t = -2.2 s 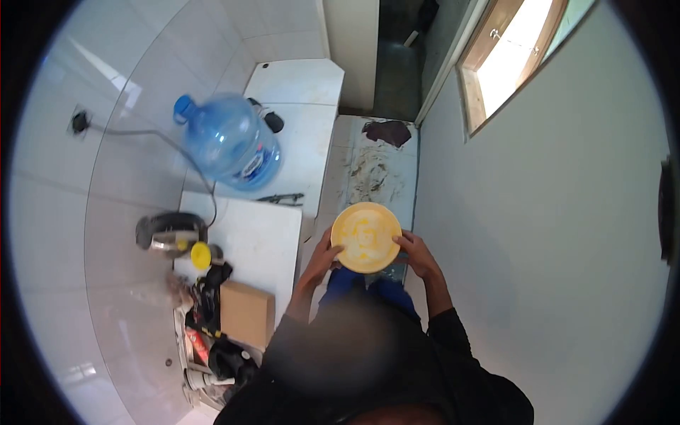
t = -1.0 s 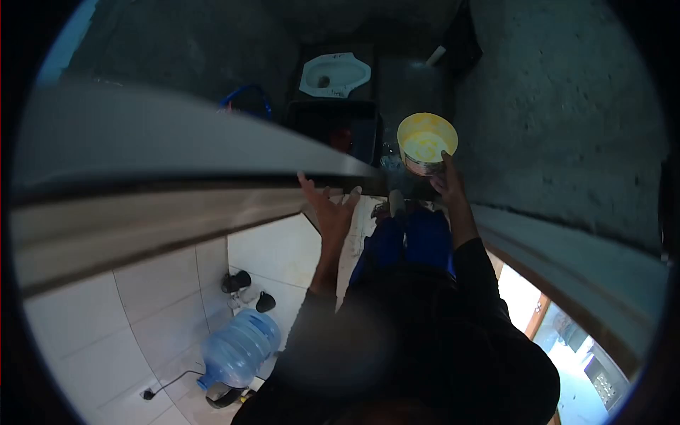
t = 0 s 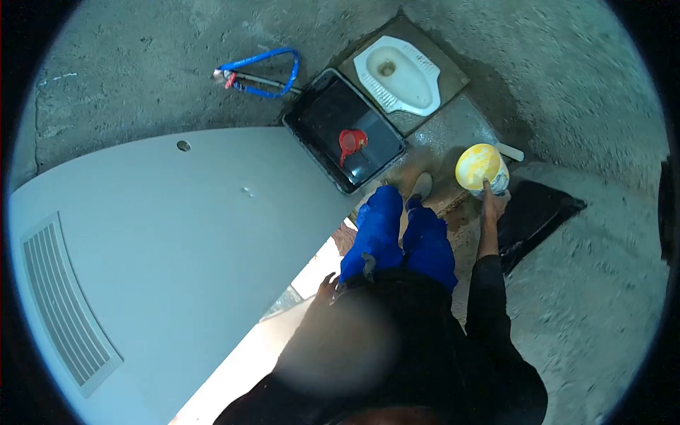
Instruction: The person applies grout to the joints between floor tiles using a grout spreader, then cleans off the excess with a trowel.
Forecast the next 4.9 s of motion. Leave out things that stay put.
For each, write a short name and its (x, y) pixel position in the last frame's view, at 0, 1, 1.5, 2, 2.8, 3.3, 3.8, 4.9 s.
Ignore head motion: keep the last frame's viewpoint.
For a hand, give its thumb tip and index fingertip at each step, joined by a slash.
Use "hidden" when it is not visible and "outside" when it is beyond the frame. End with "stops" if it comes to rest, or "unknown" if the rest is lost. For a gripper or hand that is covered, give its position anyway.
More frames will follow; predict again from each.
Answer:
yellow plastic bucket: (481, 170) (450, 171) (436, 160) (436, 147) (436, 124) (439, 121) (443, 118) (453, 143)
red water dipper: (352, 142) (354, 138) (370, 142) (368, 132) (417, 127) (373, 138) (353, 147) (351, 154)
left hand: (335, 277)/(335, 271) (359, 142)/(348, 141) (363, 137)/(364, 141) (372, 141)/(370, 139) (414, 129)/(417, 127) (381, 146)/(378, 142) (365, 150)/(357, 149) (358, 130)/(352, 130)
right hand: (484, 180)/(505, 191) (452, 181)/(468, 177) (440, 168)/(455, 165) (445, 155)/(453, 156) (442, 136)/(450, 135) (446, 133)/(449, 131) (449, 131)/(453, 128) (461, 153)/(461, 152)

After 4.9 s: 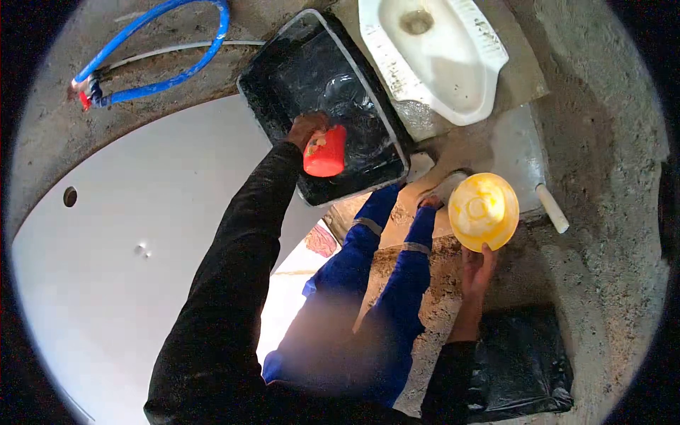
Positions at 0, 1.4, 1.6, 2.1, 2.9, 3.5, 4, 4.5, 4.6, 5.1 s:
yellow plastic bucket: (483, 212) (233, 417) (236, 403) (232, 368) (193, 341) (163, 327) (178, 329) (165, 309) stops
red water dipper: (325, 151) (306, 101) (306, 101) (306, 101) hidden hidden hidden hidden hidden hidden
left hand: (335, 126)/(327, 121) outside/(207, 384) (234, 413)/(231, 383) (238, 381)/(243, 368) (197, 353)/(205, 346) (166, 335)/(173, 329) (185, 341)/(191, 335) (179, 324)/(183, 321) (179, 322)/(182, 320) (182, 315)/(186, 314)
right hand: (487, 244)/(489, 232) outside/(235, 399) outside/(221, 384) (242, 373)/(242, 353) (190, 378)/(187, 368) (156, 332)/(155, 318) (169, 325)/(171, 317) (160, 308)/(161, 302) stops

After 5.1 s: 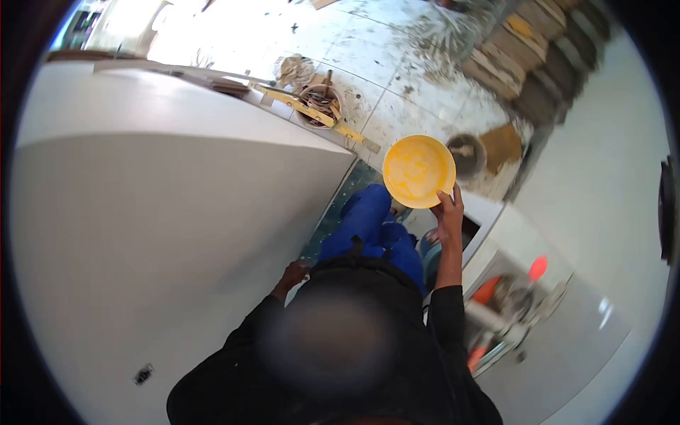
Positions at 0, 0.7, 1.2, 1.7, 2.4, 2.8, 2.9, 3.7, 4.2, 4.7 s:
yellow plastic bucket: (419, 171) outside outside outside outside (142, 8) (138, 12) (126, 18) stops
left hand: (310, 267)/(309, 261) (330, 29)/(324, 28) (319, 32)/(321, 39) (273, 14)/(277, 18) (176, 20)/(178, 23) (170, 27)/(172, 29) (159, 36)/(161, 37) (125, 53)/(127, 55) (115, 46)/(117, 47) (118, 42)/(120, 42)
right hand: (441, 190)/(449, 178) outside outside outside outside (143, 1)/(148, 1) (140, 5)/(144, 4) (127, 14)/(130, 13) (126, 18)/(130, 17) (120, 21)/(125, 20)

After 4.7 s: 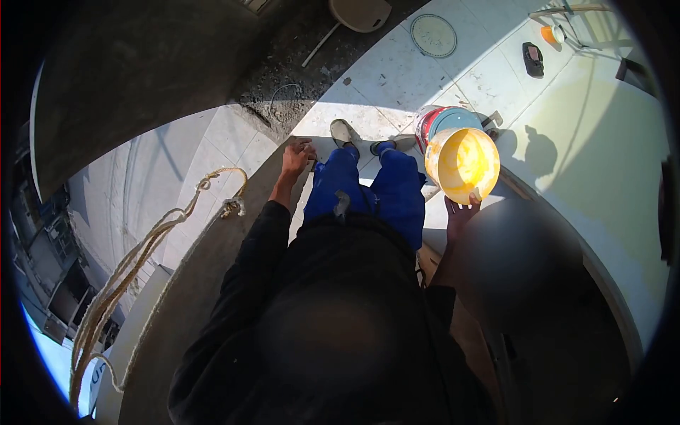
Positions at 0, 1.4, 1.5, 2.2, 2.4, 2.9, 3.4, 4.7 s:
yellow plastic bucket: (463, 166) (489, 149) (482, 150) (492, 143) (517, 123) (564, 143) (554, 142) (569, 78)
left hand: (309, 143)/(310, 138) (277, 96)/(278, 94) (273, 78)/(274, 74) (335, 74)/(336, 71) (342, 71)/(340, 70) (425, 19)/(421, 18) (415, 11)/(410, 12) (380, 108)/(375, 109)
right hand: (474, 195)/(474, 186) (496, 179)/(494, 174) (490, 181)/(489, 176) (502, 170)/(498, 167) (527, 148)/(523, 146) (569, 164)/(560, 165) (559, 162)/(545, 161) (584, 97)/(575, 94)

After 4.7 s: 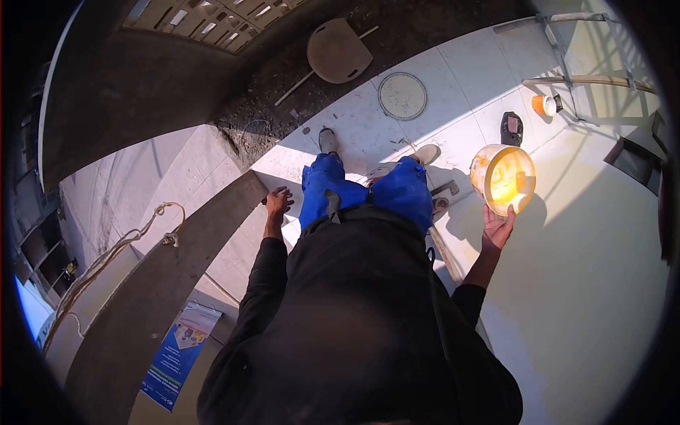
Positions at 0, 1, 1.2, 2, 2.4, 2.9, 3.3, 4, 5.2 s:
yellow plastic bucket: (504, 180) (445, 148) (433, 111) (415, 54) (399, 37) (428, 75) (392, 133) (464, 128) (506, 138)
left hand: (287, 189)/(286, 186) (261, 172)/(263, 167) (263, 196)/(265, 194) (289, 189)/(287, 187) (299, 208)/(297, 205) (261, 191)/(261, 188) (216, 170)/(218, 167) (320, 81)/(320, 79) (542, 113)/(541, 114)
right hand: (512, 207)/(509, 198) (458, 175)/(462, 166) (453, 128)/(457, 121) (439, 53)/(437, 49) (422, 36)/(423, 32) (447, 89)/(452, 87) (402, 158)/(406, 155) (483, 157)/(480, 155) (512, 146)/(505, 149)

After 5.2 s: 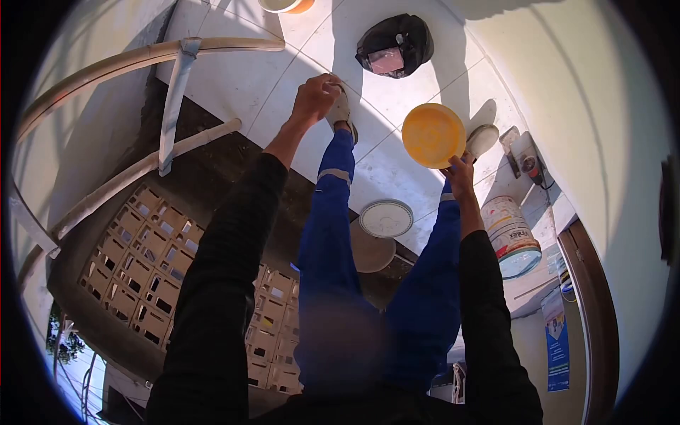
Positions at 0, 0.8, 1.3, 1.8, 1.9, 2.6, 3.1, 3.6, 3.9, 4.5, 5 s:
yellow plastic bucket: (433, 136) (434, 119) stops
small black plastic bag: (395, 45) (409, 55) (397, 57) (401, 60) (401, 60) (396, 43) (394, 43) (395, 43) (395, 45) (427, 53) (431, 59)
left hand: (337, 91)/(338, 81) (407, 40)/(410, 38) (401, 36)/(405, 34) (401, 37)/(403, 36) (398, 36)/(400, 35) (397, 33)/(397, 30) (397, 39)/(395, 34) (392, 31)/(387, 29) (404, 40)/(397, 26) (441, 56)/(440, 46) (419, 35)/(421, 32)
right hand: (451, 156)/(456, 147) (460, 113)/(462, 105) (412, 38)/(410, 35) (409, 41)/(410, 39) (410, 42)/(411, 42) (405, 41)/(405, 43) (407, 44)/(407, 43) (405, 43)/(403, 37) (415, 39)/(413, 30) (458, 75)/(461, 74) (464, 84)/(467, 79)

